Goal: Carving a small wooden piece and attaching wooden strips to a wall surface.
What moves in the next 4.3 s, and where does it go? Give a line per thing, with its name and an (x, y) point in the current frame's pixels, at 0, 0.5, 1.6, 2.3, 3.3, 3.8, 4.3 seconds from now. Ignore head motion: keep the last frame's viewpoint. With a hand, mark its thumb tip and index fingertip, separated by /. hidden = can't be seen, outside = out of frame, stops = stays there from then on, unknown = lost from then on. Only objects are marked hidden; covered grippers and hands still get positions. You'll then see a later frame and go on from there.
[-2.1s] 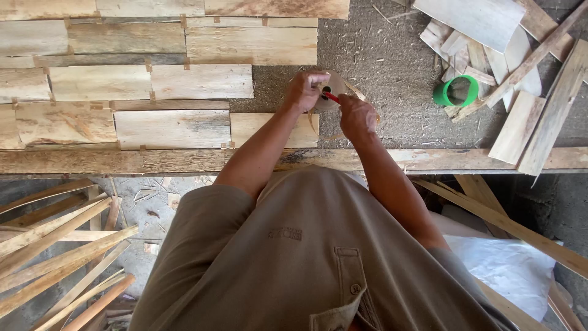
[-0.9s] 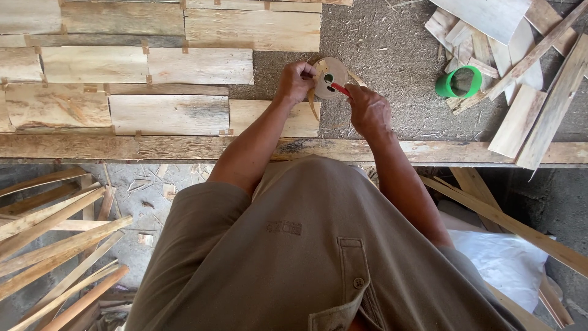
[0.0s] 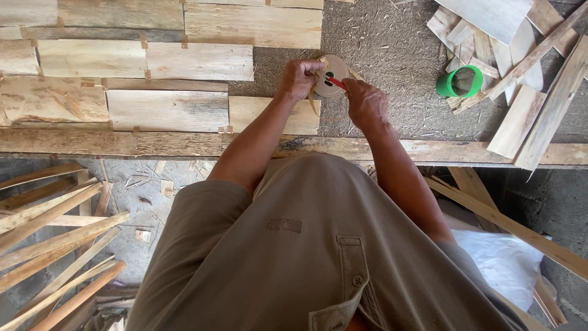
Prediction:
left hand: (318, 77)/(324, 65) (321, 73)/(325, 65) (316, 80)/(317, 71) (318, 79)/(321, 69) (311, 75)/(312, 74) (319, 80)/(317, 71) (317, 83)/(323, 69)
right hand: (348, 92)/(345, 85) (344, 93)/(342, 90) (352, 97)/(349, 90) (348, 94)/(344, 85) (356, 98)/(357, 99) (353, 95)/(351, 89) (349, 95)/(347, 86)

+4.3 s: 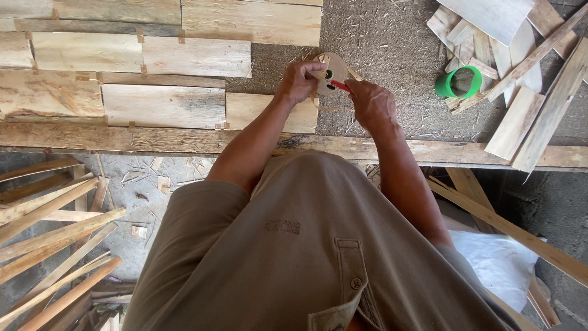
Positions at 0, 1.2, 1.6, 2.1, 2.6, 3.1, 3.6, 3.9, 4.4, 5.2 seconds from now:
left hand: (318, 82)/(324, 67) (311, 74)/(311, 65) (319, 80)/(320, 64) (318, 81)/(322, 67) (320, 80)/(325, 68) (318, 78)/(326, 62) (312, 76)/(313, 76) (314, 81)/(318, 77) (314, 79)/(319, 83) (320, 75)/(322, 68)
right hand: (351, 95)/(349, 86) (357, 98)/(354, 95) (357, 95)/(356, 90) (351, 95)/(349, 85) (351, 95)/(347, 87) (352, 100)/(349, 95) (356, 97)/(357, 94) (357, 94)/(357, 94) (356, 95)/(359, 94) (352, 94)/(350, 87)

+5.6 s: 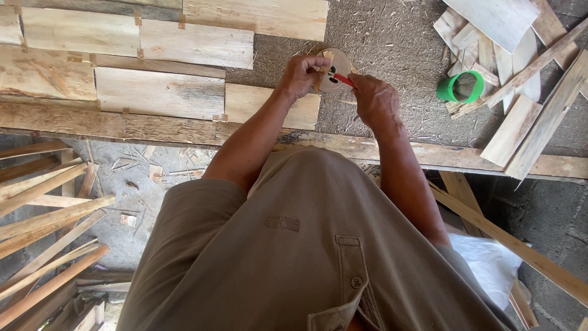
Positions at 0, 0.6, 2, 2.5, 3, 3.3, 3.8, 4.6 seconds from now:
red utility knife: (344, 80) (338, 80) (380, 66) (406, 59) (404, 64) (404, 64) (376, 76) (346, 76)
left hand: (325, 73)/(330, 63) (320, 74)/(329, 64) (335, 55)/(336, 53) unknown
right hand: (353, 90)/(351, 80) (351, 92)/(349, 86) (387, 72)/(388, 64) (411, 68)/(414, 53) (408, 75)/(412, 58) (406, 75)/(411, 57) (379, 82)/(379, 72) (354, 86)/(353, 73)

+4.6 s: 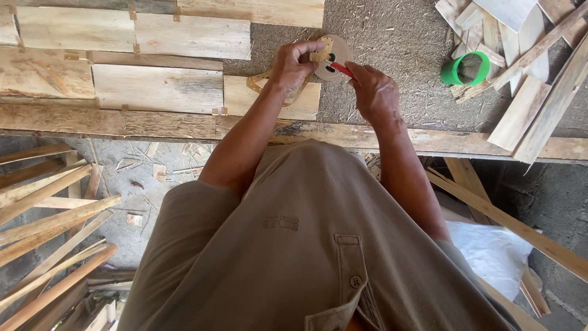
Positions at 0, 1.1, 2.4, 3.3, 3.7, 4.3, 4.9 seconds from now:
red utility knife: (342, 69) (339, 68) (353, 74) (339, 72) (337, 71) (344, 80) (347, 73)
right hand: (351, 79)/(349, 65) (349, 79)/(346, 65) (361, 83)/(360, 73) (348, 83)/(347, 69) (347, 82)/(346, 70) (358, 90)/(352, 83) (356, 82)/(355, 72)

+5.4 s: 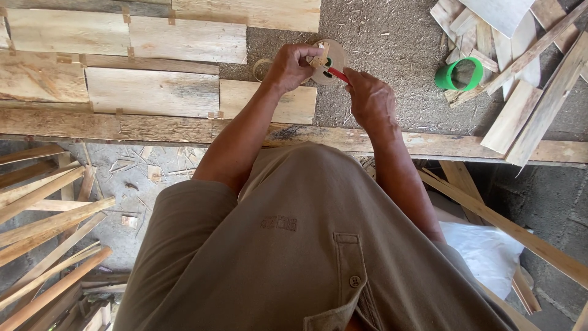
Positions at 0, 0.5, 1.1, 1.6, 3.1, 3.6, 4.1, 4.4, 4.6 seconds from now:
red utility knife: (338, 74) (336, 75) (342, 79) (350, 75) (333, 79) (346, 82) (347, 76) (339, 77) (337, 75)
right hand: (346, 86)/(346, 72) (345, 85)/(345, 74) (353, 91)/(354, 90) (357, 86)/(357, 78) (348, 90)/(345, 86) (358, 95)/(357, 93) (354, 86)/(354, 76) (347, 86)/(347, 76) (346, 85)/(345, 74)

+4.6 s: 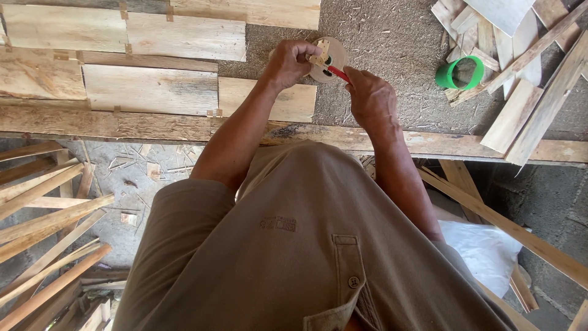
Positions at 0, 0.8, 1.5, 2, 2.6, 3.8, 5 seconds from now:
red utility knife: (338, 74) (336, 73) (342, 80) (346, 76) (336, 72) (343, 79) (366, 71)
left hand: (312, 65)/(317, 54) (318, 66)/(325, 55) (312, 59)/(316, 52) (311, 61)/(314, 49) (313, 65)/(320, 50) (317, 61)/(323, 37) (291, 25)/(284, 22)
right hand: (347, 83)/(347, 72) (344, 85)/(345, 73) (352, 92)/(355, 93) (354, 85)/(354, 74) (345, 83)/(345, 69) (354, 92)/(355, 90) (371, 78)/(368, 76)

